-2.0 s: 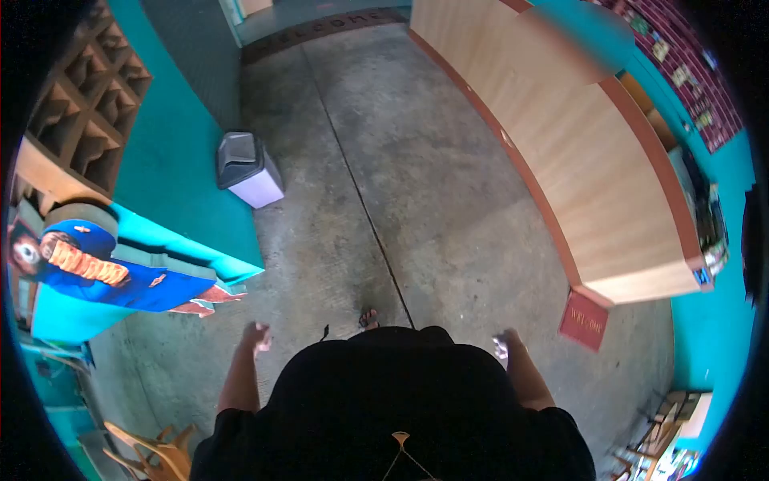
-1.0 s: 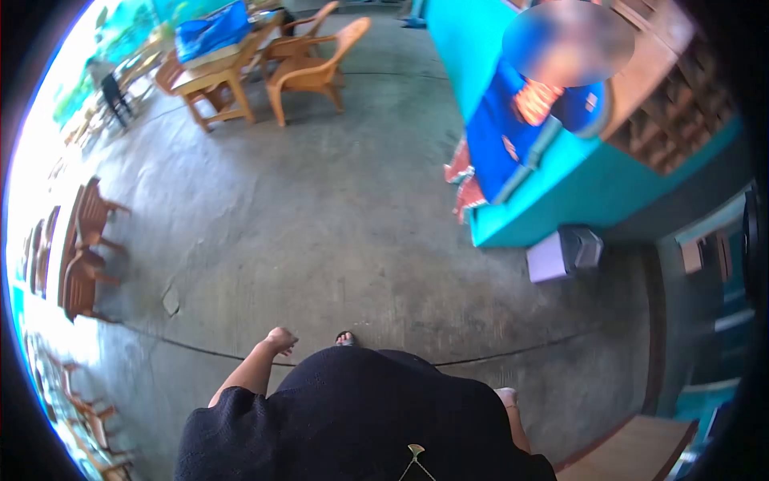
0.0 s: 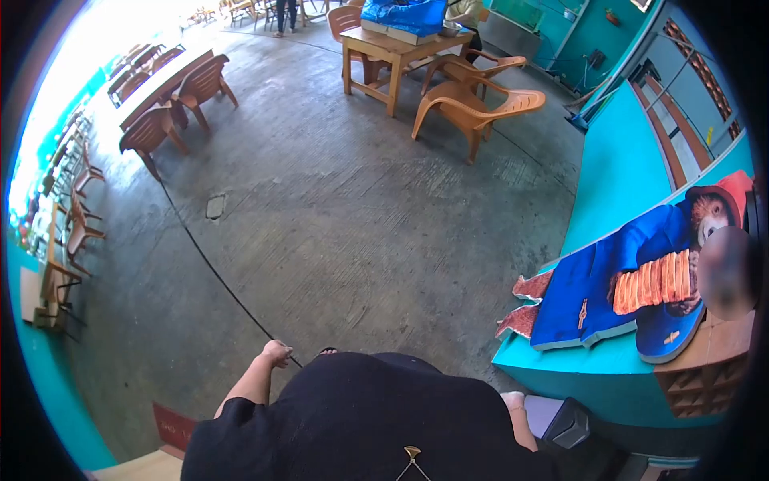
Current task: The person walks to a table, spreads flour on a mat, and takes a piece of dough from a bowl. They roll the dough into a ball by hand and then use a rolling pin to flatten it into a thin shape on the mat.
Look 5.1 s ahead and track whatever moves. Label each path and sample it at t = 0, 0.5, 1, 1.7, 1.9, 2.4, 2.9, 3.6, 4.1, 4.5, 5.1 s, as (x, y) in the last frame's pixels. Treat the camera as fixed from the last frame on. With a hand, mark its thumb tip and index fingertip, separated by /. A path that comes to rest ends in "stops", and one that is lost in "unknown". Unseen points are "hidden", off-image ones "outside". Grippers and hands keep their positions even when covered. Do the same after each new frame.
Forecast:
left hand: (291, 346)/(289, 351) (284, 368)/(281, 372) (285, 362)/(284, 366) (210, 294)/(210, 299) (199, 262)/(200, 267) (221, 250)/(225, 255) (201, 183)/(201, 188) (232, 90)/(231, 90) (244, 62)/(243, 64) (262, 40)/(262, 41) (272, 32)/(271, 33)
right hand: (497, 393)/(497, 394) (491, 372)/(495, 374) (494, 366)/(492, 371) (424, 304)/(425, 309) (410, 287)/(411, 290) (404, 151)/(405, 151) (331, 99)/(334, 100) (328, 57)/(328, 59) (311, 19)/(313, 23) (325, 3)/(326, 7) outside/(338, 0)

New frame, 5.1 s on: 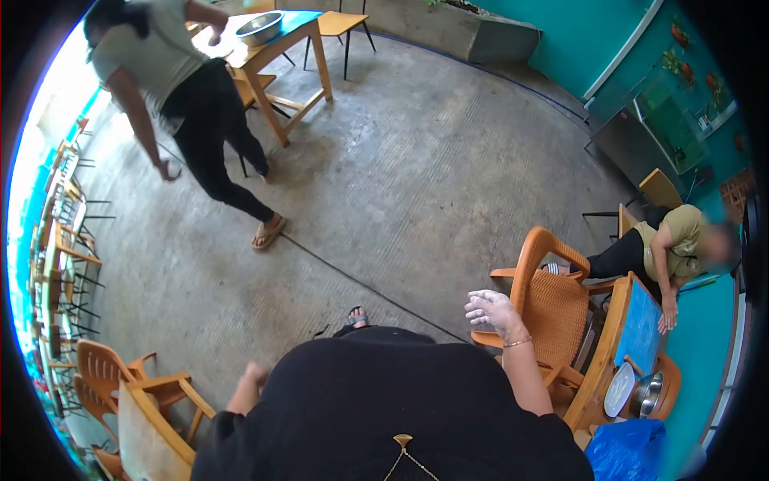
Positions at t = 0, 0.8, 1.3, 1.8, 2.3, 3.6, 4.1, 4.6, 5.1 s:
left hand: (266, 372)/(264, 373) (328, 182)/(324, 188) (325, 77)/(323, 83) (337, 64)/(337, 70) (318, 51)/(319, 57) (292, 19)/(278, 24) stops
right hand: (472, 295)/(469, 294) (490, 102)/(489, 106) (469, 66)/(469, 72) (422, 17)/(423, 20) (365, 5)/(365, 9) (271, 21)/(261, 21) stops

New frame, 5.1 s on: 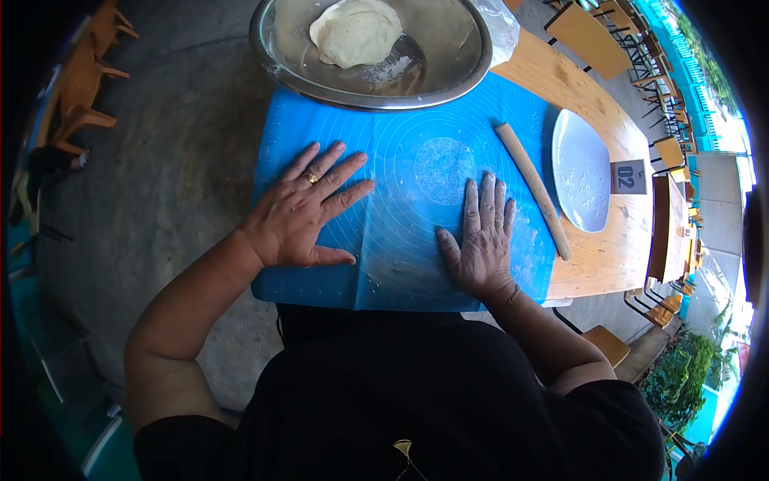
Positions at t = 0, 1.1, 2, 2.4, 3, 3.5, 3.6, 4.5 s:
stainless steel mixing bowl: (371, 43) (371, 43) (371, 43) (371, 43) (371, 38) (387, 39) (399, 43) (408, 43)
large lump of dough: (356, 31) (356, 31) (356, 31) (356, 31) (356, 31) (365, 24) (373, 23) (380, 17)
left hand: (355, 259)/(370, 179) (333, 224)/(315, 172) (355, 236)/(324, 185) (349, 233)/(317, 186) (327, 62)/(317, 54) (346, 98)/(325, 76) (353, 101)/(330, 80) (353, 99)/(323, 92)
right hand: (443, 225)/(477, 178) (357, 216)/(388, 151) (435, 214)/(452, 155) (513, 178)/(511, 146) (416, 47)/(397, 31) (390, 45)/(409, 23) (372, 55)/(406, 25) (417, 32)/(421, 29)

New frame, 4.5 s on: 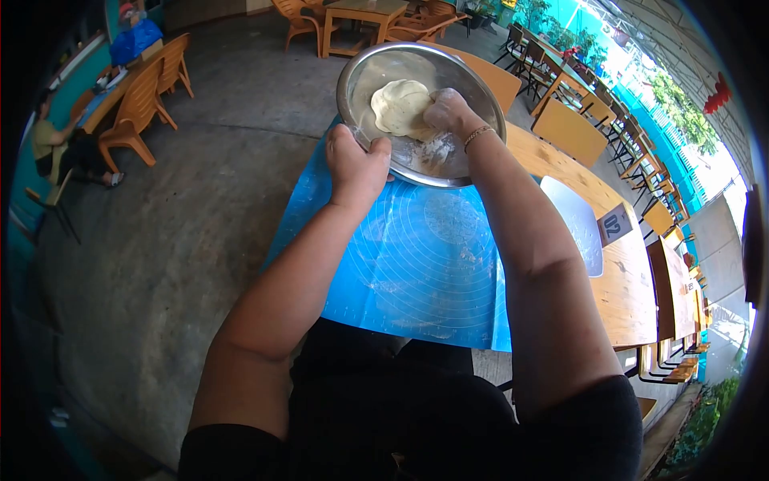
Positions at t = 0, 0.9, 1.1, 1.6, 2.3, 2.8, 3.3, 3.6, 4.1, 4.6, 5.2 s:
large lump of dough: (401, 107) (394, 110) (397, 107) (396, 108) (388, 114) (396, 130) (395, 132) (399, 133) (405, 133) (411, 125) (408, 122)
small piece of dough: hidden hidden hidden hidden hidden hidden hidden (424, 107) (438, 107) (559, 50) (528, 206)
left hand: (383, 135)/(362, 132) (388, 132)/(368, 132) (384, 135)/(364, 131) (383, 131)/(367, 127) (372, 120)/(337, 117) (422, 118)/(404, 73) (414, 139)/(415, 95) (416, 134)/(410, 101) (405, 121)/(402, 110) (397, 126)/(402, 113) (517, 164)/(510, 183)
right hand: (427, 114)/(430, 115) (405, 139)/(417, 125) (401, 133)/(422, 115) (419, 126)/(420, 119) (412, 124)/(409, 123) (410, 118)/(411, 111) (415, 126)/(403, 108) (421, 112)/(414, 102) (438, 111)/(429, 104) (566, 44)/(551, 39) (531, 203)/(540, 199)

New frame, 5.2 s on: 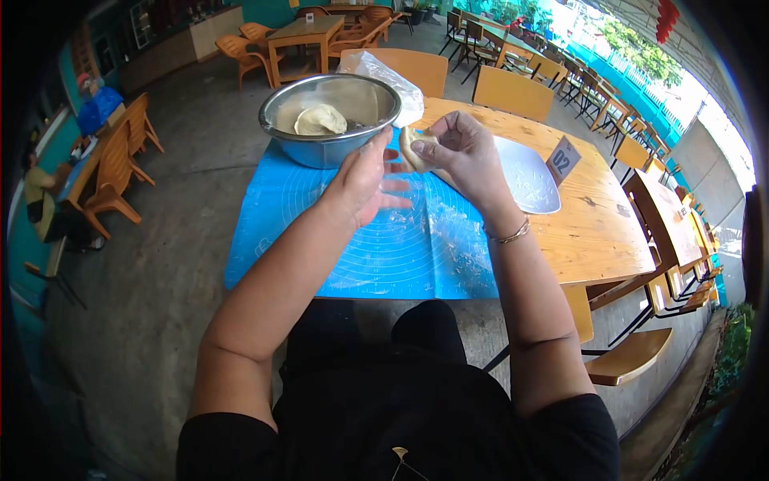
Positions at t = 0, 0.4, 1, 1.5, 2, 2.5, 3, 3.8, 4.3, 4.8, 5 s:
small piece of dough: (415, 149) (377, 189) hidden hidden hidden hidden hidden hidden (377, 198) (372, 208) (383, 208)
left hand: (387, 117)/(400, 137) (371, 146)/(390, 162) (384, 160)/(421, 161) (384, 147)/(417, 146) (386, 146)/(428, 154) (380, 166)/(429, 171) (358, 153)/(402, 156) (358, 164)/(408, 171) (352, 163)/(390, 168) (337, 163)/(377, 158) (349, 166)/(382, 160)
right hand: (414, 145)/(425, 140) (413, 171)/(417, 165) (381, 185)/(385, 153) (381, 153)/(385, 125) (375, 160)/(378, 134) (361, 197)/(367, 154) (366, 209)/(361, 171) (364, 210)/(357, 178) (399, 151)/(375, 166) (359, 196)/(360, 156) (354, 187)/(350, 162)

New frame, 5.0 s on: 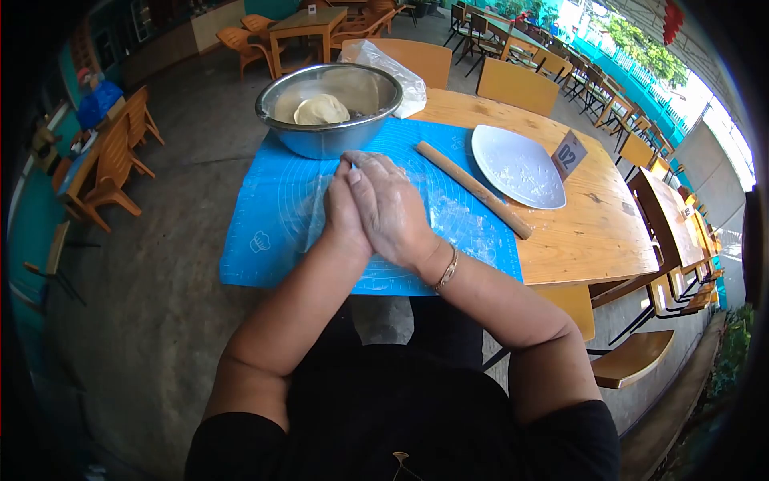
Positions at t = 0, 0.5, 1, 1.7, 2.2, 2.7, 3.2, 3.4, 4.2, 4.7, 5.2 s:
small piece of dough: (382, 201) (409, 203) (433, 205) (426, 218) (409, 222) (413, 225) (417, 222) (416, 195) (390, 166) (405, 167) (408, 191)
wooden rolling pin: (475, 189) (475, 189) (462, 181) (455, 180) (446, 187) (464, 193) (449, 197) (462, 206) stops
left hand: (347, 157)/(382, 151) (349, 155)/(381, 162) (422, 212)/(438, 181) (421, 232)/(430, 201) (402, 221)/(406, 185) (427, 224)/(406, 203) (420, 231)/(403, 206) (432, 197)/(425, 175) (372, 135)/(418, 144) (368, 139)/(422, 129) (423, 176)/(427, 174)
right hand: (352, 179)/(348, 153) (366, 177)/(368, 165) (467, 182)/(467, 179) (461, 181)/(457, 171) (451, 191)/(447, 178) (462, 193)/(461, 184) (448, 183)/(449, 169) (464, 143)/(438, 154) (393, 162)/(414, 121) (405, 146)/(420, 115) (442, 124)/(410, 126)

